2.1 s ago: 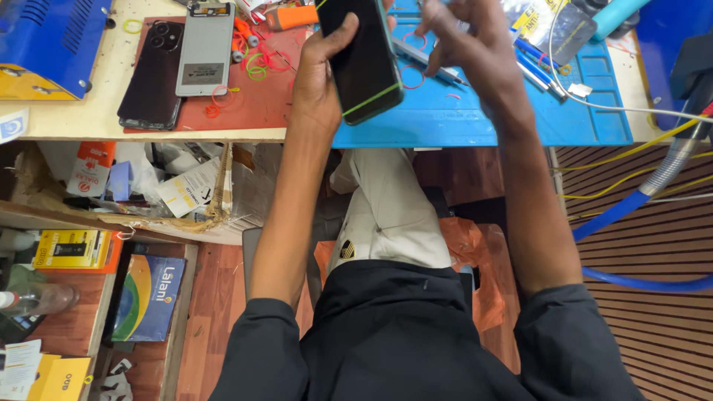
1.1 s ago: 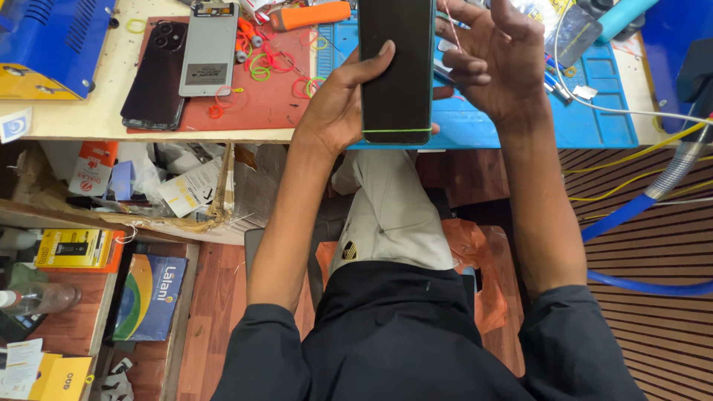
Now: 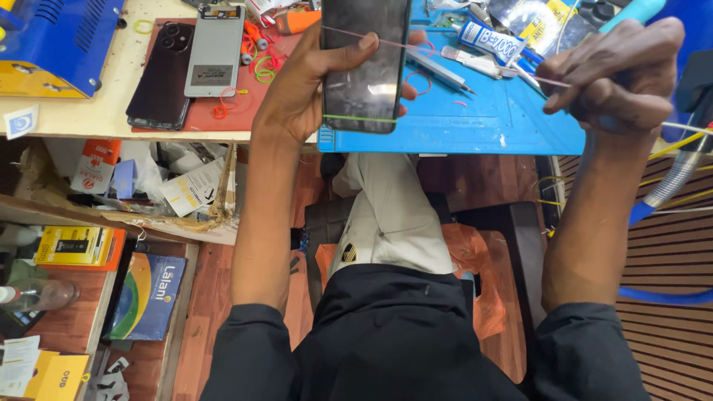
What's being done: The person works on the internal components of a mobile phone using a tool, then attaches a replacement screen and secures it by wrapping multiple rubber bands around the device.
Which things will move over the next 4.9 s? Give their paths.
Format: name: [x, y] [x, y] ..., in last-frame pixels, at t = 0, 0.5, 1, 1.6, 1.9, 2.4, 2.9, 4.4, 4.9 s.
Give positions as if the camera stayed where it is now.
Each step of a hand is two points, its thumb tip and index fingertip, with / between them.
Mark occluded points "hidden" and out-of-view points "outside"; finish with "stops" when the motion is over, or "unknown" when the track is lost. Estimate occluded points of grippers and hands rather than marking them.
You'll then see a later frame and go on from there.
smartphone with green back: [363, 47] [409, 60] [410, 56] [396, 58] [435, 141] [417, 106] [400, 55] [412, 34] [399, 35]
pink rubber band: [468, 60] [415, 62] [418, 47] [402, 56] [427, 131] [420, 104] [408, 59] [409, 42] [404, 25]
left hand: [372, 41]/[396, 25] [413, 97]/[439, 44] [364, 19]/[438, 52] [354, 10]/[434, 50] [438, 148]/[431, 146] [429, 118]/[419, 122] [405, 34]/[418, 67] [418, 51]/[401, 28] [358, 2]/[423, 21]
right hand: [595, 94]/[569, 89] [466, 71]/[456, 65] [466, 71]/[459, 62] [474, 86]/[469, 93] [443, 70]/[439, 89] [487, 121]/[439, 101] [482, 92]/[470, 107] [415, 97]/[419, 64] [460, 20]/outside

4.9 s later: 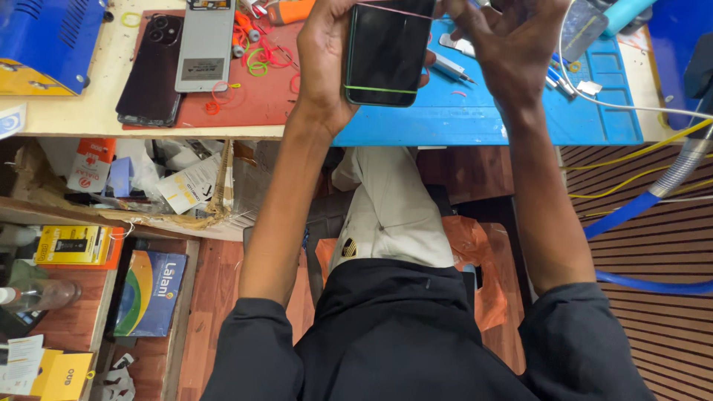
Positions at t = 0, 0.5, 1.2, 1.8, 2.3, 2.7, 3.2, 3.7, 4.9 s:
smartphone with green back: [391, 22] [384, 23] [383, 29] [384, 39] [389, 51] [391, 50] [391, 41] [394, 36] [379, 36]
pink rubber band: [396, 11] [387, 10] [396, 24] [400, 39] [403, 51] [404, 46] [404, 34] [394, 34] [380, 36]
left hand: outside/[415, 7] [337, 7]/[409, 11] [367, 8]/[413, 25] [392, 36]/[412, 41] [393, 46]/[413, 49] [394, 46]/[416, 54] [397, 31]/[411, 36] outside/[416, 25] [342, 19]/[359, 14]
right hand: [455, 5]/outside [431, 16]/[436, 5] [427, 23]/[433, 11] [421, 34]/[430, 24] [420, 48]/[431, 35] [431, 47]/[439, 36] [435, 37]/[442, 32] [441, 26]/[437, 13] [501, 6]/[451, 56]

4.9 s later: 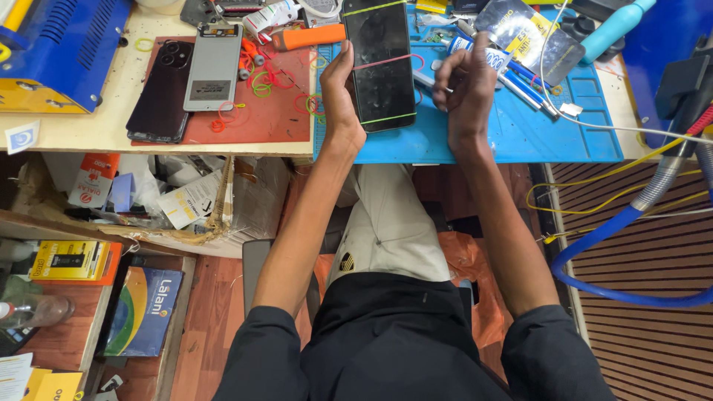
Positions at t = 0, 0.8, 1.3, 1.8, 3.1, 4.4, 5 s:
smartphone with green back: [380, 62] [362, 71] [373, 77] [373, 78] [390, 74] [424, 66] [427, 69]
pink rubber band: [381, 62] [362, 70] [373, 79] [373, 80] [390, 74] [424, 66] [427, 69]
left hand: [346, 47]/[362, 43] [359, 59]/[399, 44] [367, 61]/[415, 47] [370, 62]/[417, 49] [361, 48]/[367, 45] [401, 77]/[380, 20] [400, 74]/[382, 21]
right hand: [489, 39]/[446, 81] [458, 50]/[441, 101] [428, 69]/[419, 114] [424, 71]/[414, 109] [431, 66]/[421, 85] [460, 57]/[411, 60] [473, 50]/[406, 58]

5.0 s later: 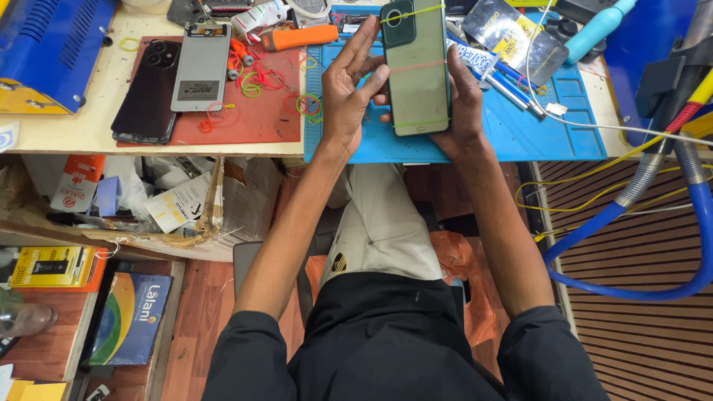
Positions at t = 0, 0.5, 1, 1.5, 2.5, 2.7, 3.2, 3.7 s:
smartphone with green back: [417, 67] [418, 67] [406, 80] [404, 81] [416, 72] [416, 72] [417, 65] [413, 62]
pink rubber band: [417, 67] [418, 66] [406, 82] [404, 84] [416, 72] [416, 72] [419, 70] [415, 66]
left hand: [390, 72]/[371, 18] [391, 69]/[371, 18] [364, 52]/[365, 23] [358, 48]/[360, 29] [382, 55]/[381, 30] [382, 56]/[379, 31] [372, 51]/[383, 31] [386, 59]/[397, 56]
right hand: [461, 48]/[395, 56] [463, 48]/[397, 55] [445, 55]/[383, 73] [440, 58]/[380, 77] [457, 62]/[399, 64] [457, 62]/[398, 65] [429, 84]/[413, 40] [383, 99]/[434, 20]

